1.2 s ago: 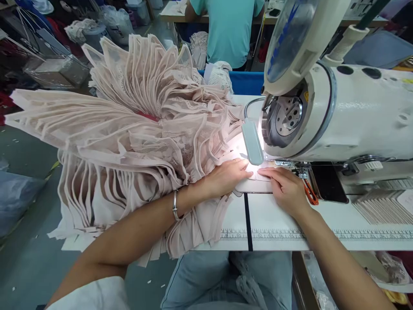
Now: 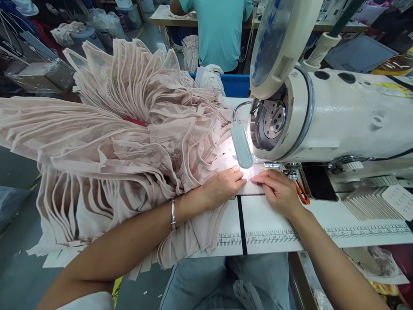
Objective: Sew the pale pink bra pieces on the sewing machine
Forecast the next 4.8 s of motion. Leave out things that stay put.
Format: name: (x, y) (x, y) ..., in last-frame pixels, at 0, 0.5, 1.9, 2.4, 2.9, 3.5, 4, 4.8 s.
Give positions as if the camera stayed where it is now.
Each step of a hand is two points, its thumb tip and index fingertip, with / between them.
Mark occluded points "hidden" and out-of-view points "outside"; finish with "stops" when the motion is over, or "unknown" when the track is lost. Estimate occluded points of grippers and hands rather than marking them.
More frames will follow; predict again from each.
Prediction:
pale pink bra piece: (237, 172) (237, 169) (232, 156) (232, 157) (232, 155) (231, 155) (230, 154) (220, 145)
left hand: (238, 181)/(239, 185) (230, 180)/(238, 183) (240, 174)/(242, 169) (235, 173)/(234, 179) (241, 171)/(239, 170) (241, 171)/(240, 169) (240, 171)/(239, 167) (229, 157)/(227, 151)
right hand: (267, 180)/(252, 182) (262, 183)/(246, 185) (265, 180)/(245, 169) (262, 175)/(251, 169) (265, 176)/(251, 169) (264, 178)/(248, 168) (261, 177)/(248, 167) (264, 175)/(254, 173)

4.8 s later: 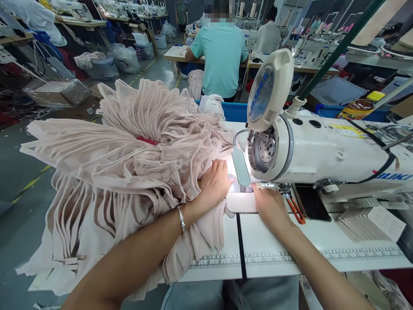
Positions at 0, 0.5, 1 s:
pale pink bra piece: hidden (212, 220) (222, 199)
left hand: (229, 175)/(227, 169) (198, 217)/(202, 213) (215, 223)/(232, 216)
right hand: (261, 194)/(252, 191) (226, 212)/(219, 199) (247, 222)/(254, 228)

